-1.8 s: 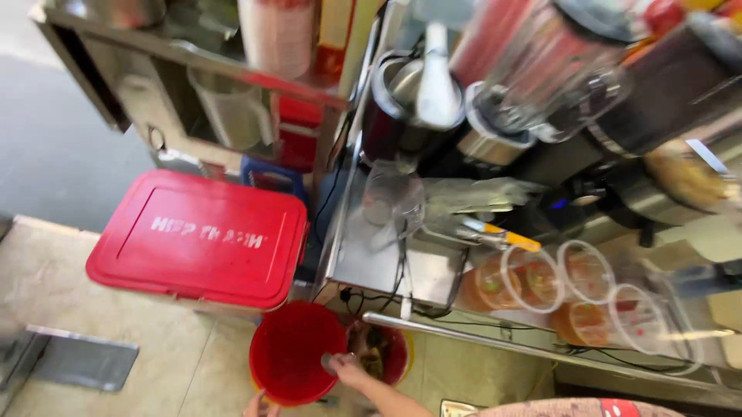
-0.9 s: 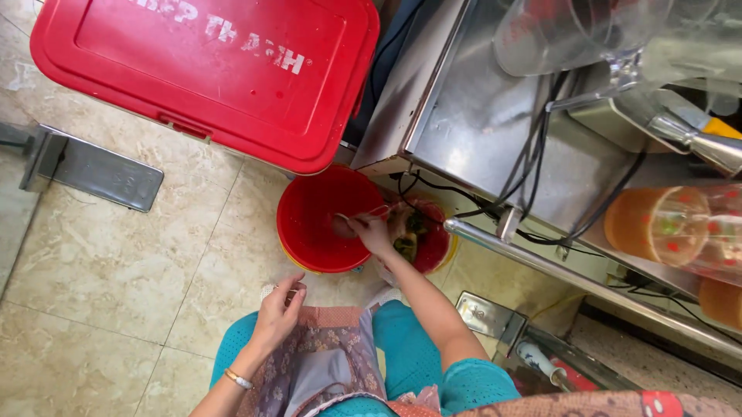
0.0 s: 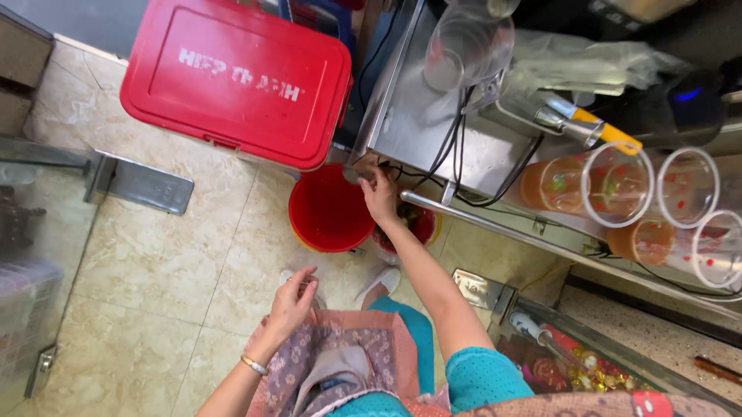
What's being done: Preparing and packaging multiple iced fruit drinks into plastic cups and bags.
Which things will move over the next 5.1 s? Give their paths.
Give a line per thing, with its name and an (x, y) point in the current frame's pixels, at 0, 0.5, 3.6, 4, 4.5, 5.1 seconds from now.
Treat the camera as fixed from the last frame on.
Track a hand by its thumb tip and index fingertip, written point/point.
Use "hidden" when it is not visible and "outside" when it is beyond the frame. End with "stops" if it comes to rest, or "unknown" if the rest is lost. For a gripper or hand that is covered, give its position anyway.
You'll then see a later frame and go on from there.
small metal strainer: (354, 175) (346, 225) hidden hidden hidden hidden
glass bottle of red-orange syrup: hidden hidden hidden (478, 155) (441, 152) (588, 196)
gold bottle cap: hidden hidden hidden (467, 128) (520, 118) outside
left hand: (315, 286)/(314, 270) (316, 257)/(315, 242) unknown
right hand: (356, 183)/(363, 182) (343, 223)/(345, 219) outside (719, 178)/outside (484, 149)/(526, 122) outside

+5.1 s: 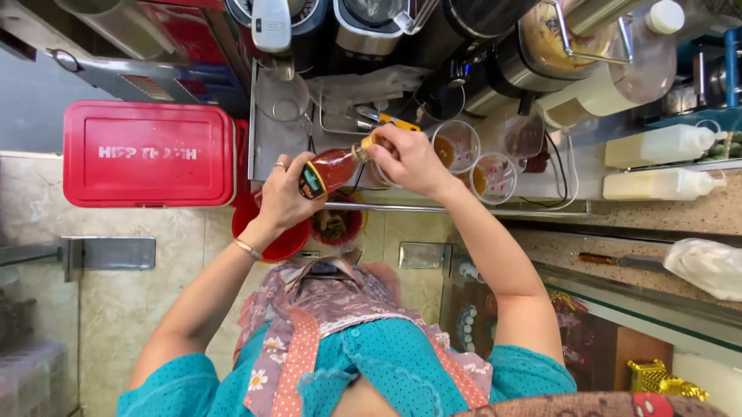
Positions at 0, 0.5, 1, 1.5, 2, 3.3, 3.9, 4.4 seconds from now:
glass bottle of red-orange syrup: (327, 173) (353, 173) (356, 171) (347, 169) (349, 168) (352, 165) (392, 157) (414, 151)
gold bottle cap: (370, 145) (407, 156) (421, 189) (356, 215) (351, 205) (354, 202) (395, 199) (408, 191)
left hand: (323, 189)/(310, 152) (343, 192)/(343, 154) (343, 191)/(346, 154) (336, 188)/(339, 152) (337, 185)/(341, 152) (340, 185)/(344, 148) (384, 184)/(383, 138) (395, 177)/(403, 134)
right hand: (370, 147)/(371, 135) (411, 162)/(407, 149) (418, 193)/(421, 180) (359, 220)/(361, 190) (353, 209)/(354, 176) (357, 206)/(359, 173) (398, 205)/(405, 169) (411, 196)/(416, 165)

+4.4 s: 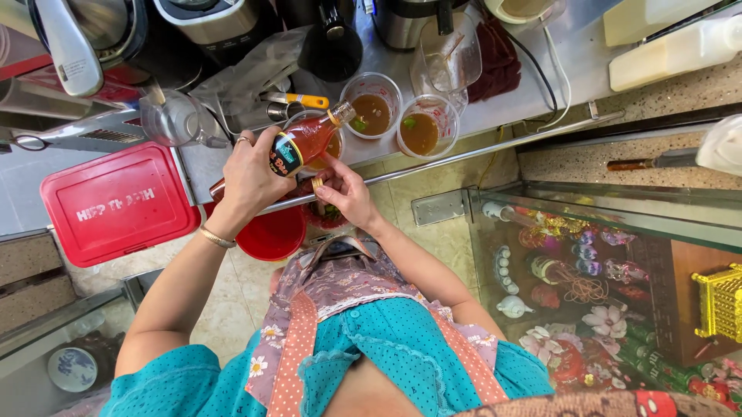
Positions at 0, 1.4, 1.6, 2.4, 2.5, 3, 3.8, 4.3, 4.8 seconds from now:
glass bottle of red-orange syrup: (300, 142) (350, 146) (362, 147) (375, 144) (376, 143) (383, 144) (152, 233) outside hidden
gold bottle cap: (318, 184) (363, 188) (370, 191) (378, 186) (378, 186) (463, 147) (123, 222) outside hidden
left hand: (289, 177)/(278, 129) (342, 176)/(334, 124) (350, 179)/(346, 126) (362, 172)/(361, 124) (362, 171)/(362, 122) (374, 176)/(370, 121) (164, 254)/(122, 217) (3, 171)/outside outside
right hand: (319, 190)/(321, 152) (363, 197)/(371, 156) (371, 198)/(380, 159) (380, 194)/(387, 156) (381, 192)/(388, 156) (458, 160)/(461, 138) (133, 236)/(125, 206) outside (181, 268)/(185, 261)

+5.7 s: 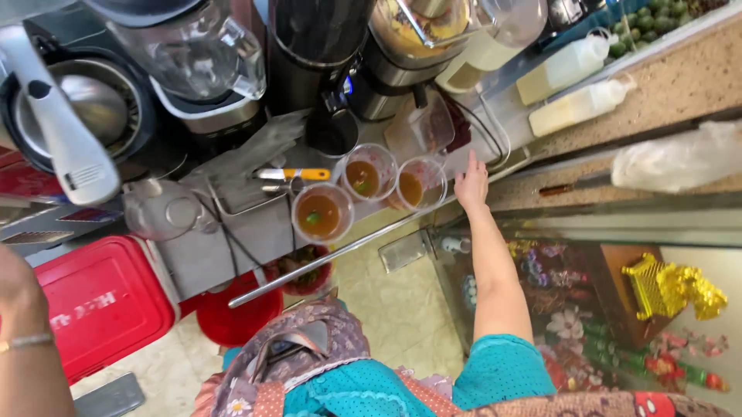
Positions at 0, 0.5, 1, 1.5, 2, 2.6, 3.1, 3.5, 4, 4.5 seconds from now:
maroon cloth: (456, 125) (483, 152) (324, 263) (185, 268) (189, 260) stops
clear plastic cup of orange drink: (321, 214) (321, 214) (321, 214) (321, 214) (314, 221) outside outside outside outside outside
red cooler lid: (90, 307) (90, 307) (90, 307) (90, 307) (90, 307) (90, 307) outside outside stops
white plastic ice scoop: hidden hidden hidden hidden hidden hidden (12, 333) (121, 286) (125, 289) (116, 312)
right hand: (457, 169)/(473, 149) (490, 154)/(493, 147) (331, 280)/(335, 263) (225, 317)/(218, 290) (282, 359)/(282, 341) (150, 362)/(134, 371) (34, 302)/(20, 275) (112, 281)/(120, 261) (101, 287)/(110, 282) (115, 319)/(126, 309)

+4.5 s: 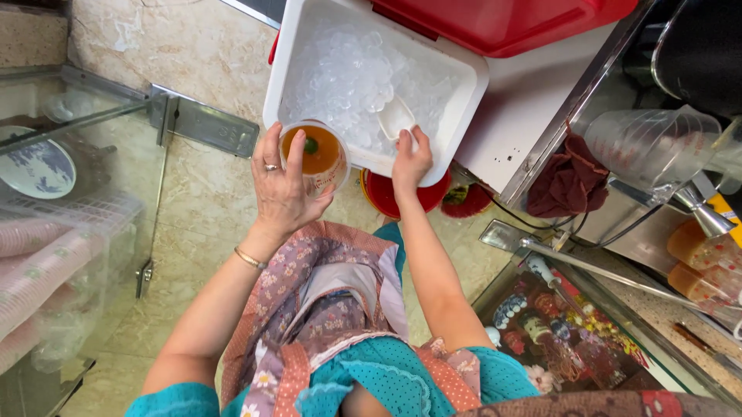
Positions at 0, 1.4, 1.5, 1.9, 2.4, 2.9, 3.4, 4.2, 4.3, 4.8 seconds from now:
clear plastic cup of orange drink: (313, 155) (330, 128) (354, 124) (345, 138) (305, 132) (322, 121) (371, 131) (310, 125) (310, 125) (369, 120)
white plastic ice scoop: (395, 117) (404, 139) (401, 139) (447, 155) (370, 113) (407, 127) (441, 124) (369, 103) (376, 112) (408, 128)
left hand: (328, 185)/(301, 133) (356, 159)/(354, 103) (367, 163)/(370, 105) (364, 166)/(343, 114) (329, 155)/(286, 104) (343, 153)/(328, 98) (380, 160)/(375, 103) (334, 151)/(291, 94) (333, 151)/(291, 94) (380, 156)/(387, 102)
right hand: (405, 131)/(412, 126) (468, 135)/(444, 127) (452, 142)/(432, 126) (463, 167)/(467, 155) (387, 94)/(384, 98) (462, 117)/(444, 115) (485, 140)/(471, 126) (410, 94)/(403, 99) (420, 101)/(408, 105) (434, 152)/(438, 128)

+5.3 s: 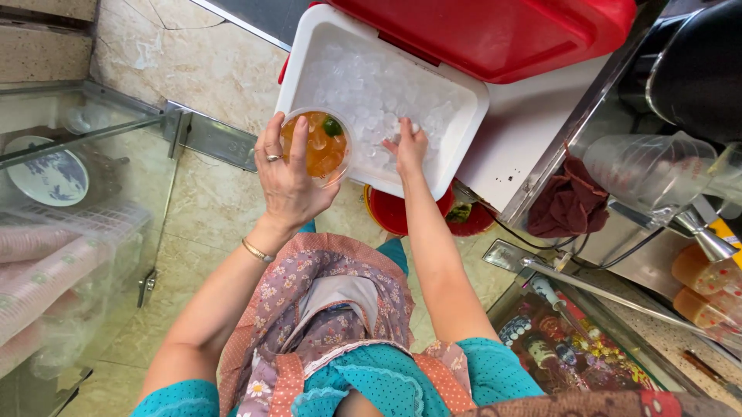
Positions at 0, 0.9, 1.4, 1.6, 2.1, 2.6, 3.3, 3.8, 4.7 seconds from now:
clear plastic cup of orange drink: (314, 145) (353, 141) (343, 146) (316, 143) (310, 144) (301, 146) (359, 145) (464, 221) (705, 327)
white plastic ice scoop: (388, 125) (409, 154) (426, 116) (404, 116) (391, 115) (354, 119) (406, 159) (512, 228) (707, 355)
left hand: (336, 172)/(302, 120) (366, 170)/(364, 116) (355, 171)/(338, 117) (335, 167)/(306, 117) (333, 170)/(294, 119) (323, 166)/(272, 116) (370, 175)/(363, 120) (459, 244)/(488, 187) (667, 341)/outside
right hand: (406, 120)/(401, 123) (471, 141)/(450, 133) (452, 132)/(449, 126) (408, 109)/(412, 104) (422, 108)/(414, 112) (371, 111)/(364, 113) (465, 154)/(449, 149) (584, 261)/(561, 252) (738, 410)/(718, 385)

